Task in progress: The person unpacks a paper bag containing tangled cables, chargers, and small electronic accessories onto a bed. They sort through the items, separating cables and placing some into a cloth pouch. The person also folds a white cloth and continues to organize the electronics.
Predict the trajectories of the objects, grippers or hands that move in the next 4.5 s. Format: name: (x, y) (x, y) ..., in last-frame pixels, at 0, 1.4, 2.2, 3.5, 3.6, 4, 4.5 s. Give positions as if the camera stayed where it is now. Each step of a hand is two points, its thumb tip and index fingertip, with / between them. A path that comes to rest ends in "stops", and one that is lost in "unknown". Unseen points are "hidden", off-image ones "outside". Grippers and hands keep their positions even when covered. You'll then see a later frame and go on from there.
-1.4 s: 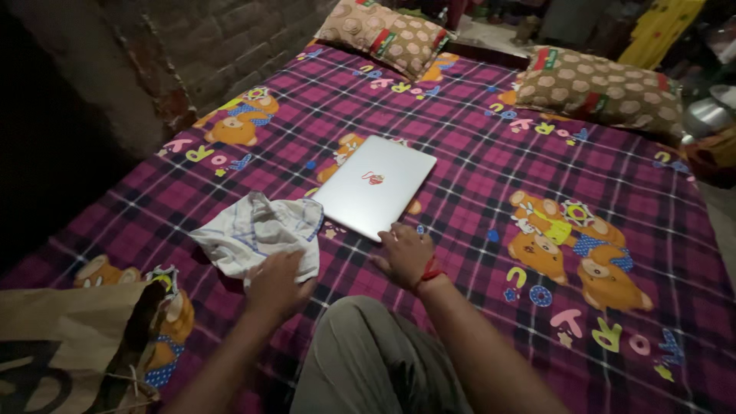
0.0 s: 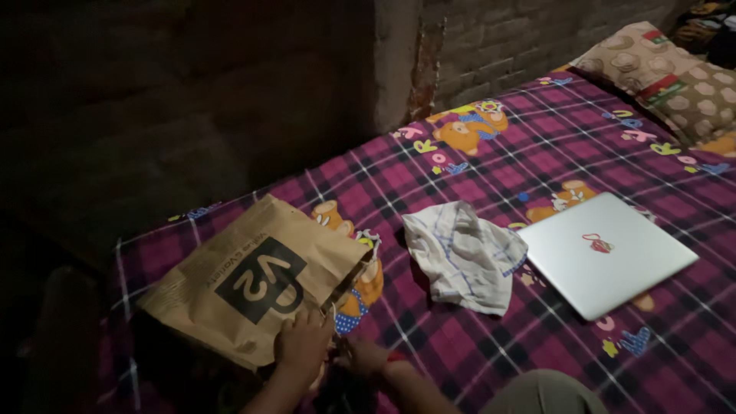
brown V2 paper bag: (255, 282) (300, 317) (400, 317) outside outside outside outside
left hand: (322, 337)/(329, 308) (390, 367)/(393, 359) (354, 315)/(354, 305) outside outside outside outside
right hand: (335, 362)/(337, 342) (366, 327)/(365, 331) (389, 276)/(390, 280) outside outside outside outside

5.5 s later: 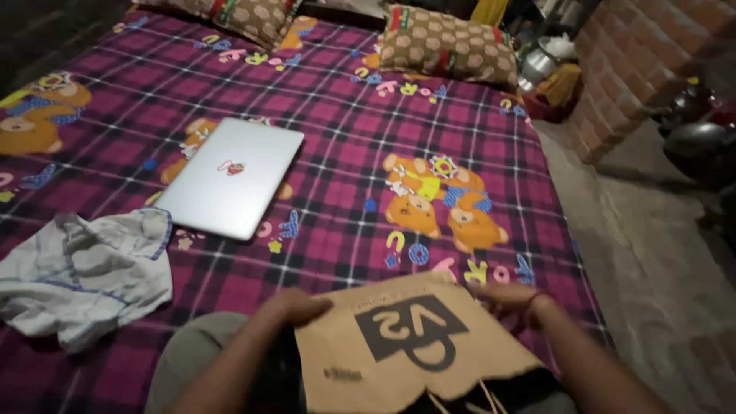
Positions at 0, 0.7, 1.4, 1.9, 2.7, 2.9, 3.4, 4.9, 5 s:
brown V2 paper bag: (414, 343) (417, 295) (386, 234) (388, 220) (402, 181) (410, 169) (413, 143) (380, 80) (379, 92)
left hand: (332, 305)/(312, 311) (327, 240)/(326, 240) (331, 186)/(333, 195) (327, 176)/(326, 154) (317, 158)/(332, 117) (317, 151)/(333, 105) (317, 142)/(333, 93) (206, 111)/(261, 97) (225, 135)/(281, 144)
right hand: (471, 281)/(474, 305) (458, 248)/(450, 260) (447, 191)/(446, 205) (462, 181)/(460, 183) (505, 155)/(507, 138) (526, 149)/(525, 126) (542, 130)/(537, 114) (564, 6)/outside (532, 41)/(520, 20)

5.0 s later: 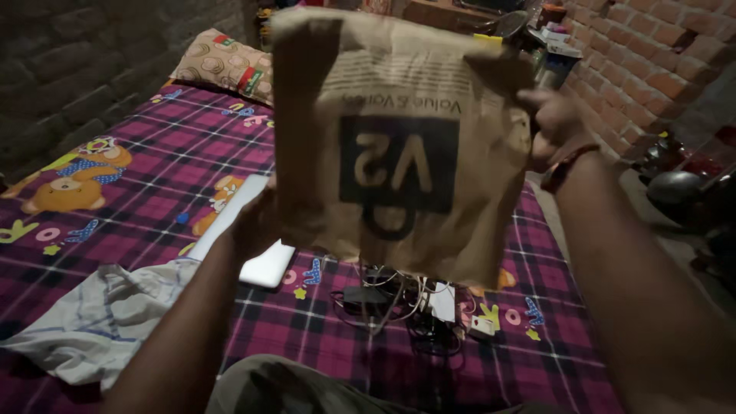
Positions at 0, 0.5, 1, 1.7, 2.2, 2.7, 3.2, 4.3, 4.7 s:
brown V2 paper bag: (397, 147) (350, 225) (289, 258) outside outside outside outside outside hidden
left hand: (268, 183)/(312, 191) (257, 225)/(263, 210) (230, 278)/(231, 258) outside outside outside outside (215, 317)/(182, 267) (357, 277)/(344, 227)
right hand: (522, 106)/(511, 90) (450, 185)/(444, 193) (355, 262)/(355, 252) (144, 251)/(162, 203) outside outside outside (227, 341)/(220, 294) (358, 286)/(361, 245)

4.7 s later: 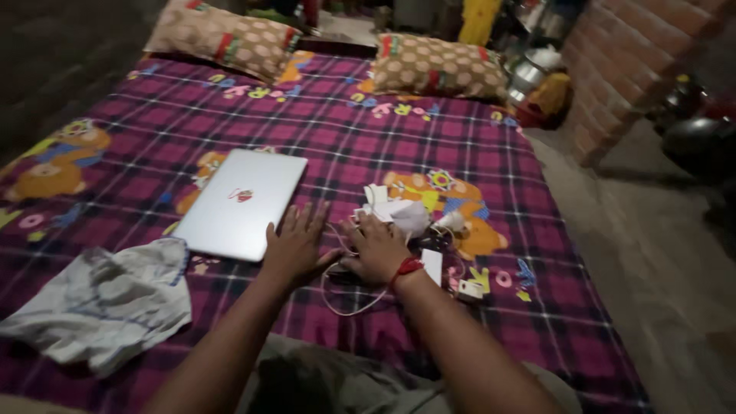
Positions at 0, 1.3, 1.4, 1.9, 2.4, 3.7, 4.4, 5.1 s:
bunch of folded white papers: (400, 215) (416, 211) (425, 211) (455, 218) (462, 218) (446, 210) (454, 215) (457, 213)
small white paper slip: (431, 267) (431, 267) (431, 267) (431, 267) (447, 257) (449, 211) (454, 212) (456, 213)
small green and white packet: hidden hidden hidden (423, 212) (423, 212) hidden (421, 212) (414, 193)
left hand: (341, 253)/(325, 203) (410, 190)/(410, 190) (418, 193)/(414, 191) (424, 200)/(423, 207) (449, 265)/(443, 256) (443, 212)/(423, 187) (416, 229)/(412, 214) (412, 198)/(409, 189)
right hand: (342, 261)/(344, 220) (442, 228)/(461, 204) (445, 223)/(478, 193) (480, 218)/(481, 213) (488, 219)/(493, 214) (461, 216)/(469, 205) (467, 217)/(476, 208) (466, 218)/(474, 210)

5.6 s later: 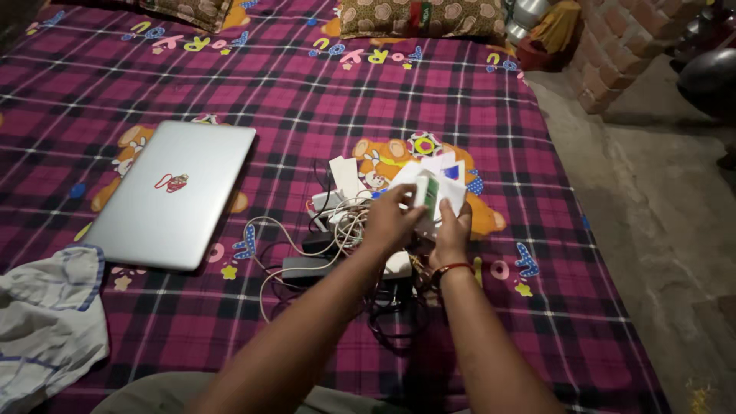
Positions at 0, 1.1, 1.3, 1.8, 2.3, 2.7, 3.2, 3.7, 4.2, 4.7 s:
bunch of folded white papers: (428, 187) (417, 187) (418, 186) (422, 163) (384, 163) (336, 163) (297, 176) (303, 170) (306, 172) (311, 175)
small green and white packet: (425, 195) (428, 201) (430, 202) (431, 185) (399, 178) (364, 190) (330, 200) (325, 196) (325, 198) (331, 198)
cream paper strips: (345, 176) (344, 166) (355, 163) (385, 143) hidden hidden hidden hidden hidden hidden
white light bulb: hidden hidden hidden hidden hidden hidden (405, 197) (421, 203) (432, 207) (441, 211)
left hand: (425, 209)/(415, 189) (359, 195)/(354, 192) (354, 185)/(351, 180) (375, 163)/(382, 160) (400, 190)/(376, 159) (349, 189)/(330, 168) (332, 205)/(326, 189) (333, 198)/(329, 187) (332, 201)/(328, 189) (337, 202)/(327, 183)
right hand: (445, 201)/(450, 192) (429, 198)/(437, 188) (428, 197)/(436, 186) (438, 183)/(437, 172) (412, 190)/(406, 179) (377, 175)/(368, 163) (342, 176)/(329, 185) (396, 183)/(390, 177) (409, 181)/(410, 178) (449, 207)/(451, 200)

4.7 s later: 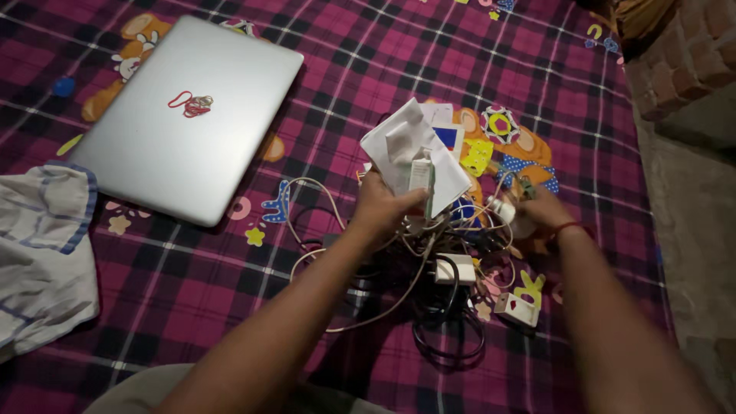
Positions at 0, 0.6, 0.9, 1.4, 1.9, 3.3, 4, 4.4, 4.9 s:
bunch of folded white papers: (414, 155) (417, 158) (396, 153) (89, 246) outside hidden hidden hidden hidden
small green and white packet: (421, 185) (425, 190) (412, 186) (181, 263) hidden outside hidden hidden hidden
white light bulb: (506, 212) (548, 155) (463, 168) (216, 260) outside outside hidden hidden hidden
long dark green strip: (524, 187) (598, 111) (482, 122) (193, 193) outside outside hidden hidden hidden
left hand: (426, 192)/(411, 163) (432, 196)/(420, 172) (419, 192)/(408, 172) (215, 252)/(219, 233) outside outside (305, 315)/(279, 243) (388, 267)/(390, 206) (442, 193)/(462, 177)
right hand: (519, 211)/(519, 202) (561, 149)/(571, 146) (484, 154)/(480, 143) (270, 199)/(266, 164) outside outside (315, 287)/(316, 233) (432, 259)/(435, 213) (485, 225)/(492, 191)

